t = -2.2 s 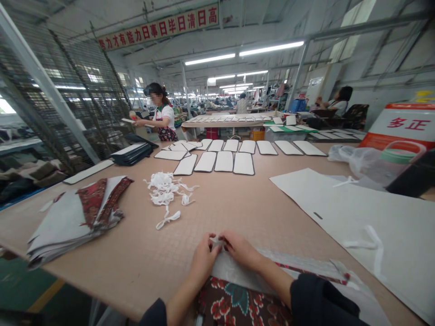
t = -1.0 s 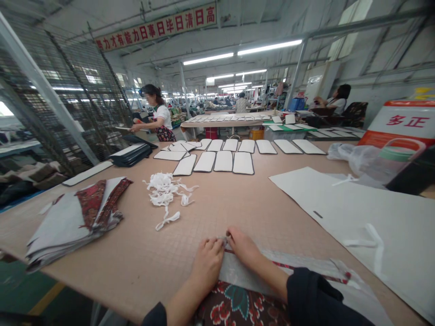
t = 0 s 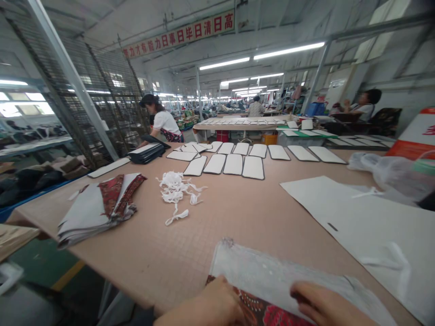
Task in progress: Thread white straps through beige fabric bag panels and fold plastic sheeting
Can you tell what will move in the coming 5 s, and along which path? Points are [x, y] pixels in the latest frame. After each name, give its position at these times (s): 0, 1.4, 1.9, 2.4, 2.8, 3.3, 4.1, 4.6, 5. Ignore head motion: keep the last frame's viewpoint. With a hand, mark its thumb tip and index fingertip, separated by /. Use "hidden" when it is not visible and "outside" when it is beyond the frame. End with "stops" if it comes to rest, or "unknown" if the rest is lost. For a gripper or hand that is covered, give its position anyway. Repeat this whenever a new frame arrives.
white strap: [178, 216] [178, 216] [230, 235] [254, 234] [269, 261] [273, 268] [270, 263] stops
left hand: [248, 325]/outside [199, 225]/[201, 221] [226, 232]/[228, 234] [229, 226]/[233, 224] [232, 245]/[229, 243] [228, 251]/[229, 257] [229, 247]/[228, 247] [230, 244]/[231, 245] [231, 245]/[233, 248]

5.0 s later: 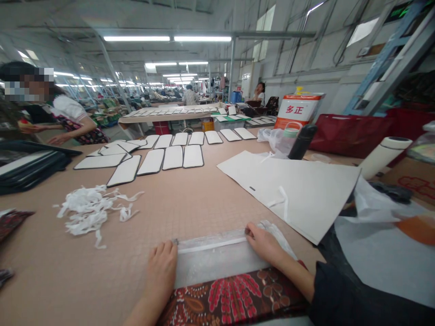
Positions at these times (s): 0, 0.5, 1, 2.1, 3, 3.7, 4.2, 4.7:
floral fabric panel with grey backing: [221, 267] [221, 267] [221, 267] [221, 267] [228, 261] [226, 256] [229, 257] [242, 256]
white strap: [213, 245] [216, 244] [209, 246] [218, 244] [226, 241] [223, 240] [224, 240] [220, 240]
left hand: [171, 254]/[177, 255] [172, 266]/[185, 253] [224, 255]/[230, 244] [233, 252]/[239, 241] [179, 253]/[185, 254] [261, 248]/[261, 245] [208, 251]/[216, 249] [265, 234]/[263, 233]
right hand: [251, 237]/[247, 235] [250, 237]/[247, 235] [251, 236]/[248, 233] [274, 234]/[265, 232] [285, 235]/[272, 229] [286, 238]/[273, 237] [281, 235]/[272, 232] [281, 231]/[271, 223]

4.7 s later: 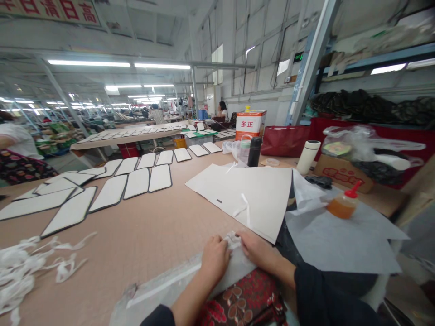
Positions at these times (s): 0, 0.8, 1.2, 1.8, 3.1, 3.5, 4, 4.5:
floral fabric panel with grey backing: [217, 281] [211, 282] [208, 280] [205, 281] [208, 289] [191, 304] [187, 311] [175, 320]
white strap: [184, 273] [188, 270] [187, 270] [185, 271] [194, 268] [184, 281] [185, 289] [185, 289]
left hand: [230, 251]/[228, 249] [235, 248]/[238, 248] [234, 249]/[237, 244] [234, 251]/[237, 245] [185, 282]/[191, 280] [143, 302]/[147, 305] [136, 324]/[138, 318] outside/[126, 322]
right hand: [245, 242]/[236, 236] [244, 240]/[236, 233] [240, 237]/[231, 228] [240, 238]/[232, 227] [248, 254]/[230, 251] [236, 255]/[228, 259] [157, 301]/[147, 307] outside

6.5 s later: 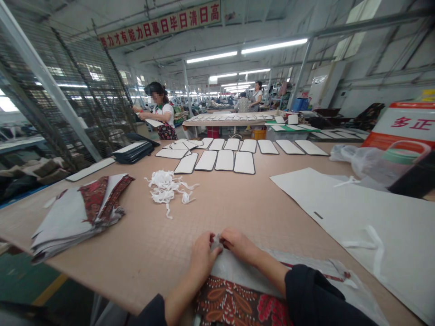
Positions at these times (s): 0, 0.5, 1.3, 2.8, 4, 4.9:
floral fabric panel with grey backing: hidden hidden hidden [292, 285] [235, 261] [278, 282]
white strap: hidden hidden hidden hidden [187, 191] [240, 224]
pile of white straps: [164, 187] [164, 187] [164, 187] [164, 187] [164, 187] [180, 200]
left hand: [218, 248]/[215, 239] [220, 252]/[225, 248] [222, 252]/[227, 248] [272, 274]/[270, 272] [200, 204]/[200, 200] [203, 209]/[206, 196]
right hand: [226, 242]/[221, 246] [222, 241]/[217, 241] [254, 257]/[250, 259] [285, 279]/[269, 256] [245, 254]/[232, 248] [239, 223]/[238, 217]

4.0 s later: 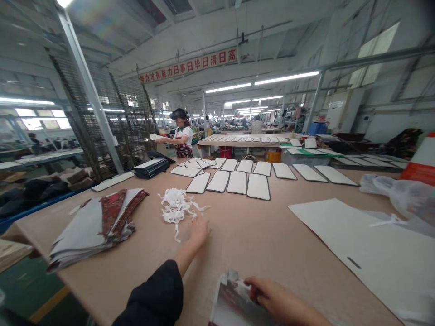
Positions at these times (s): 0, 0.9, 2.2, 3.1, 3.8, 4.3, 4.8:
floral fabric panel with grey backing: [248, 308] outside stops
white strap: [198, 212] [255, 259] [304, 257] [295, 314] [295, 311] stops
pile of white straps: [175, 205] [190, 221] stops
left hand: [211, 228]/[211, 223] [213, 234]/[218, 220] [232, 228]/[233, 220] [244, 287]/[236, 292] [235, 283]/[230, 287] [234, 283]/[231, 282] [238, 291]/[243, 288]
right hand: [260, 300]/[244, 289] [253, 257]/[253, 250] [346, 269]/[328, 263] outside outside outside outside

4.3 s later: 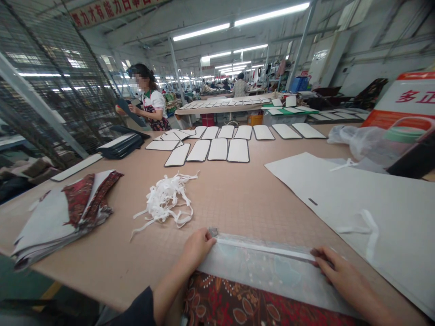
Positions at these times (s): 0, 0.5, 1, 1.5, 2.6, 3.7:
floral fabric panel with grey backing: [262, 279] [262, 279] [262, 279] [262, 279] [286, 280] [270, 278]
left hand: [212, 241]/[210, 240] [215, 247]/[220, 242] [220, 248]/[238, 241] [250, 250]/[254, 245] [274, 267]/[283, 258] [222, 259]/[228, 246]
right hand: [315, 258]/[312, 256] [320, 258]/[310, 252] [323, 260]/[310, 249] [322, 260]/[311, 248] [357, 267]/[339, 252] [329, 285]/[306, 267]

